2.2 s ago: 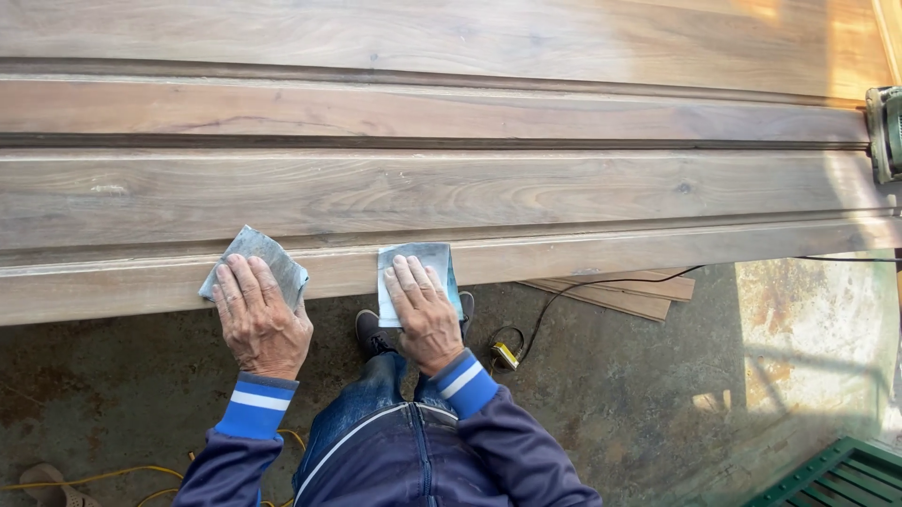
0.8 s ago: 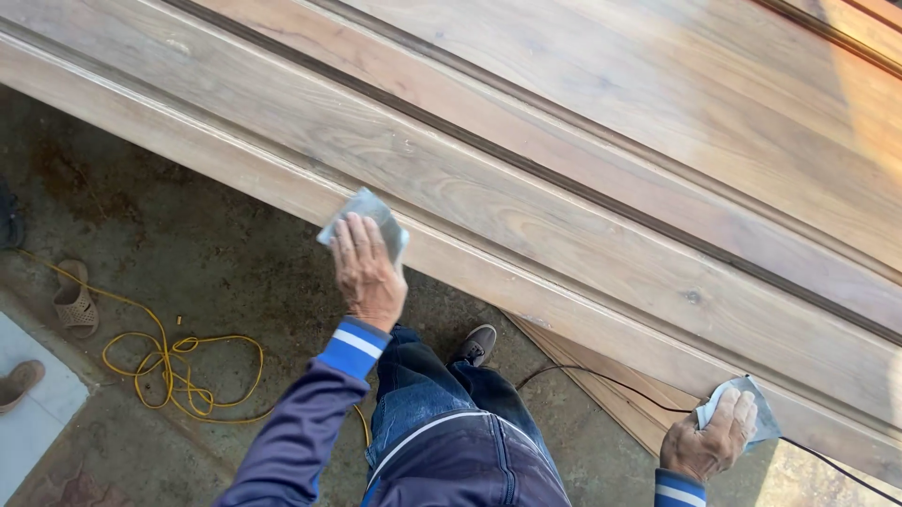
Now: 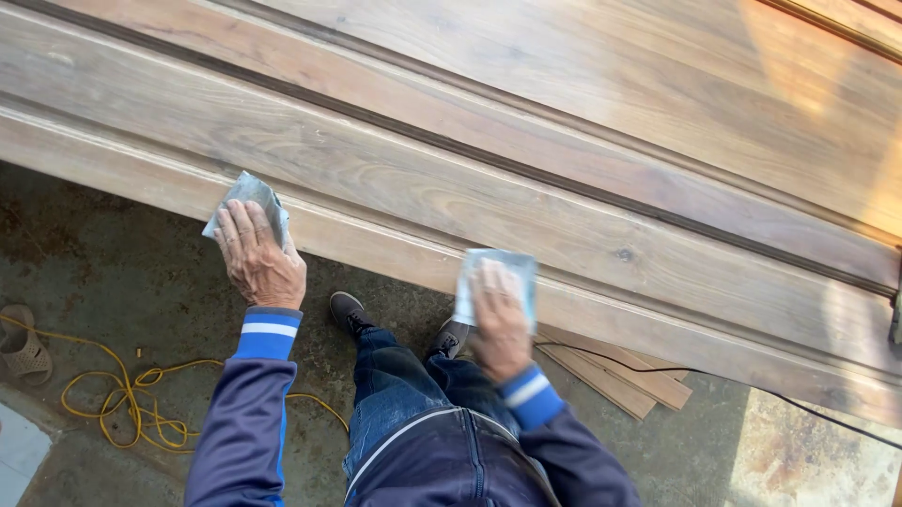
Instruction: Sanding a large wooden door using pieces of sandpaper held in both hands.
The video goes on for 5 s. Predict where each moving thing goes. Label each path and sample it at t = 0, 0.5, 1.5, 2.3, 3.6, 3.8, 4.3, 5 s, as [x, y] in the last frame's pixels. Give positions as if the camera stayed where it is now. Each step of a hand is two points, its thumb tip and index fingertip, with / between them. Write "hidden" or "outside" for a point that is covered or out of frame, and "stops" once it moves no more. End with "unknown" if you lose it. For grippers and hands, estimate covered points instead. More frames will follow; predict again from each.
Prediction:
light blue-grey folded sandpaper: [496, 289] [571, 309] [507, 278] [536, 300] [427, 289] [593, 322] [470, 273] [588, 309]
left hand: [287, 226]/[247, 200] [279, 228]/[242, 199] [257, 251]/[250, 208] [256, 253]/[248, 209] [259, 247]/[252, 208] stops
right hand: [485, 318]/[482, 270] [536, 321]/[543, 279] [487, 297]/[485, 254] [513, 317]/[518, 303] [433, 300]/[442, 276] [558, 323]/[572, 320] [459, 288]/[462, 263] [558, 318]/[571, 295]

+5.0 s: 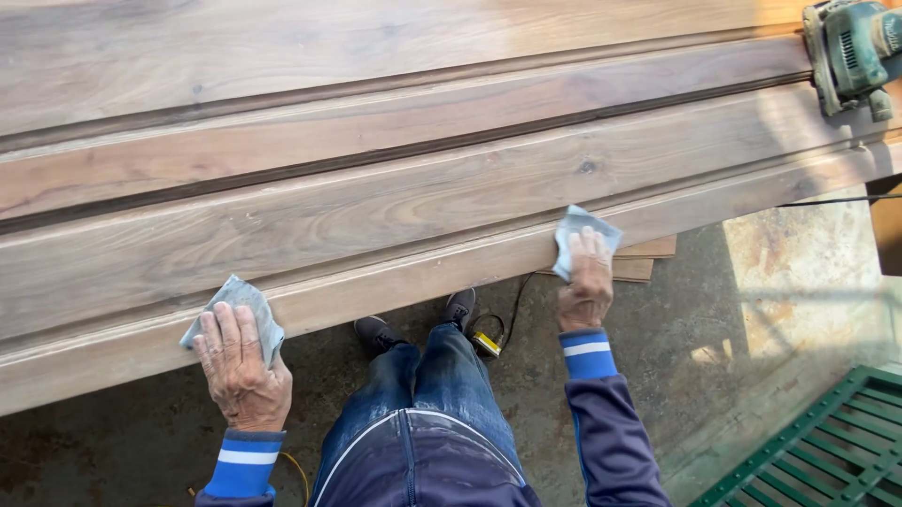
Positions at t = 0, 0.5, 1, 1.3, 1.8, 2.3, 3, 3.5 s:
grey folded sandpaper: [235, 320] [281, 312] [549, 270] [644, 256] [610, 242] [706, 219] [728, 209] [730, 211]
light blue-grey folded sandpaper: [586, 242] [640, 258] [702, 229] [717, 225] [765, 212] [772, 210] [809, 208] [809, 207]
left hand: [271, 339]/[245, 307] [313, 334]/[285, 301] [550, 292]/[561, 255] [631, 270]/[651, 238] [600, 255]/[609, 225] [695, 229]/[694, 212] [727, 216]/[725, 208] [719, 223]/[722, 212]
right hand: [564, 263]/[566, 238] [616, 274]/[628, 251] [685, 245]/[694, 223] [704, 240]/[715, 220] [751, 234]/[755, 207] [758, 229]/[767, 205] [788, 229]/[801, 202] [786, 226]/[802, 201]

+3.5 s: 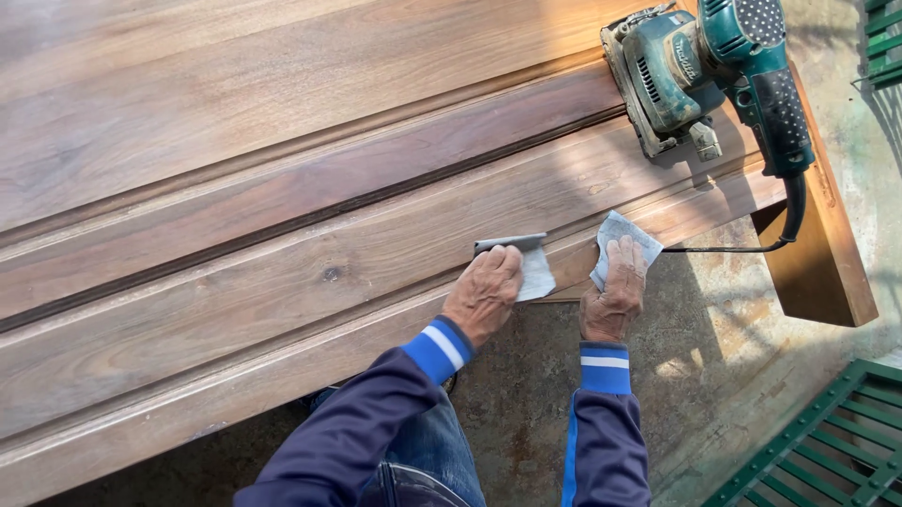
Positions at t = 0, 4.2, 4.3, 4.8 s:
grey folded sandpaper: [516, 268] outside [0, 456] [17, 463]
light blue-grey folded sandpaper: [624, 249] [406, 350] [404, 360] [536, 325]
left hand: [503, 285]/[507, 270] outside [7, 479]/outside [34, 477]/[19, 448]
right hand: [603, 273]/[613, 244] [407, 376]/[402, 351] [399, 381]/[397, 357] [527, 343]/[532, 315]

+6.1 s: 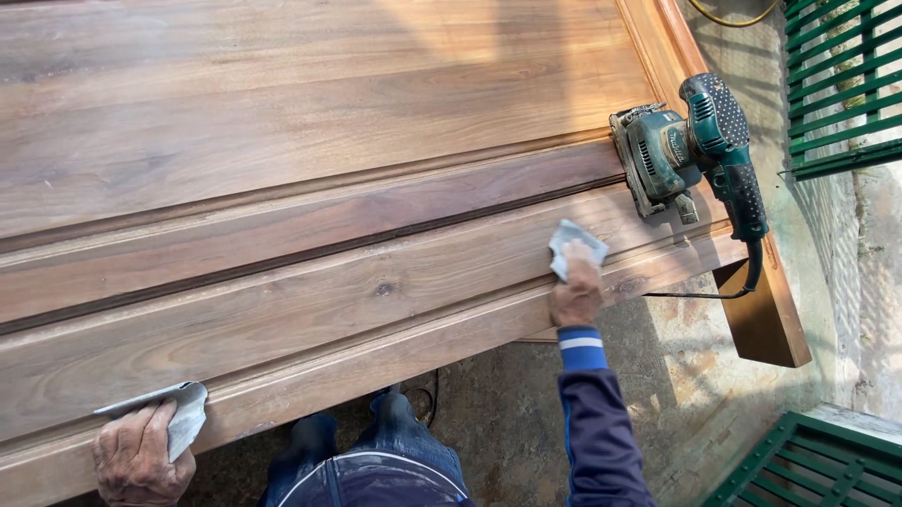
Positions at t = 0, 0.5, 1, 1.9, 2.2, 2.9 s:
grey folded sandpaper: [163, 415] [159, 423] [166, 425] [160, 423] [153, 426] [83, 388]
light blue-grey folded sandpaper: [576, 249] [549, 276] [539, 268] [439, 264] [571, 233] [470, 267]
left hand: [170, 437]/[168, 406] [167, 440]/[165, 408] [174, 439]/[170, 412] [169, 436]/[167, 412] [168, 437]/[163, 411] [70, 414]/[108, 374]
right hand: [569, 266]/[561, 258] [566, 283]/[555, 262] [552, 280]/[552, 257] [437, 282]/[435, 264] [537, 252]/[536, 246] [435, 285]/[441, 284]

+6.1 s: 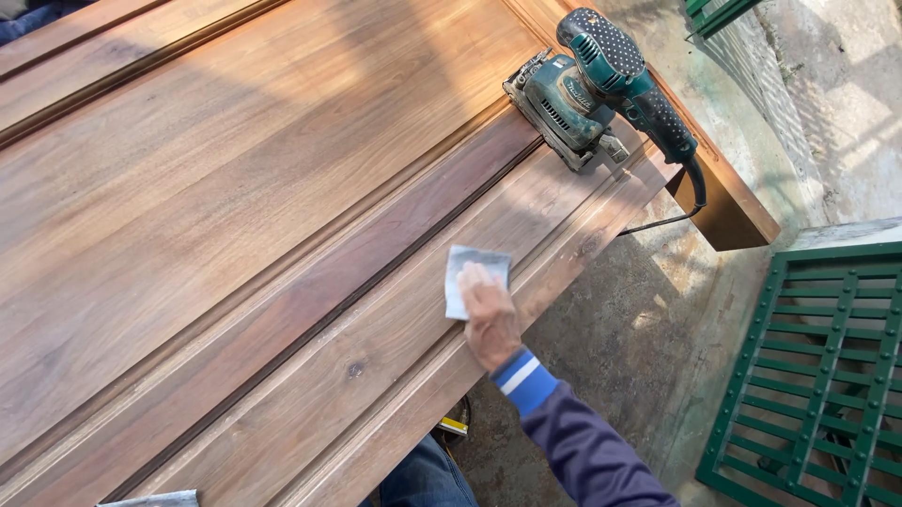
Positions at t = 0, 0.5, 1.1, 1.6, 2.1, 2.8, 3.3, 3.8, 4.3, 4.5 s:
grey folded sandpaper: hidden hidden hidden outside outside outside outside [525, 223] [358, 360] [355, 359]
light blue-grey folded sandpaper: [476, 282] [437, 275] [464, 244] [406, 303] [387, 317] [501, 228] [424, 314] [568, 268] [451, 306] [543, 218]
right hand: [484, 268]/[484, 261] [444, 285]/[445, 273] [458, 244]/[466, 239] [406, 302]/[410, 282] [389, 316]/[395, 301] [479, 242]/[482, 243] [414, 330]/[418, 319] [558, 288]/[559, 260] [452, 303]/[449, 284] [521, 240]/[526, 223]

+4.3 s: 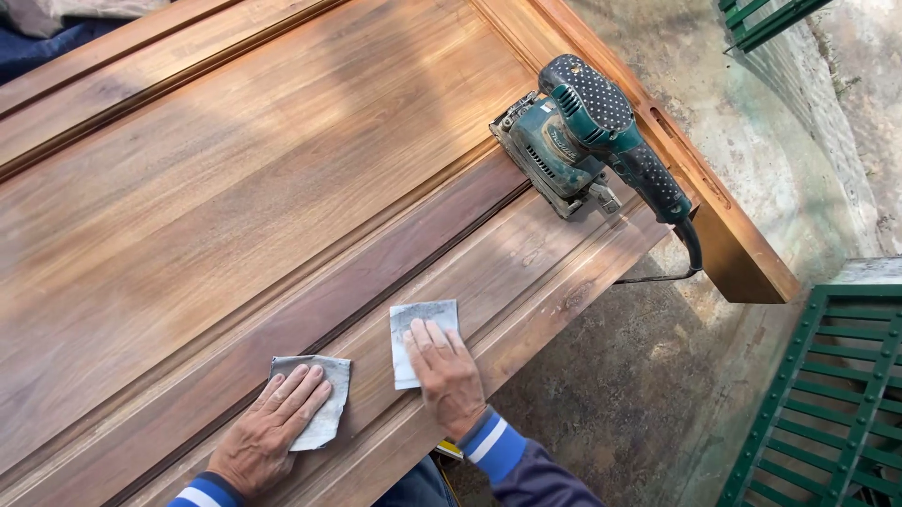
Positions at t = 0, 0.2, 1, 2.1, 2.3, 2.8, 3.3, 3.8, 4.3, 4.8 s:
grey folded sandpaper: [310, 400] [308, 399] [305, 400] [302, 403] [300, 404] [293, 406] [400, 314] [430, 288] [506, 232] [528, 222]
light blue-grey folded sandpaper: [424, 341] [537, 247] [533, 280] [516, 268] [442, 304] [490, 256] [516, 287] [529, 286] [541, 294] [544, 297]
left hand: [294, 426]/[327, 380] [295, 428]/[326, 380] [295, 432]/[325, 382] [292, 435]/[318, 386] [290, 435]/[316, 388] [291, 435]/[313, 393] [402, 321]/[402, 306] [435, 291]/[437, 275] [496, 241]/[496, 235] [520, 224]/[520, 216]
right hand: [427, 338]/[424, 317] [511, 269]/[517, 251] [508, 309]/[508, 287] [489, 289]/[491, 283] [443, 300]/[445, 284] [467, 273]/[479, 272] [511, 312]/[504, 282] [529, 302]/[533, 285] [543, 305]/[547, 287] [545, 302]/[550, 285]

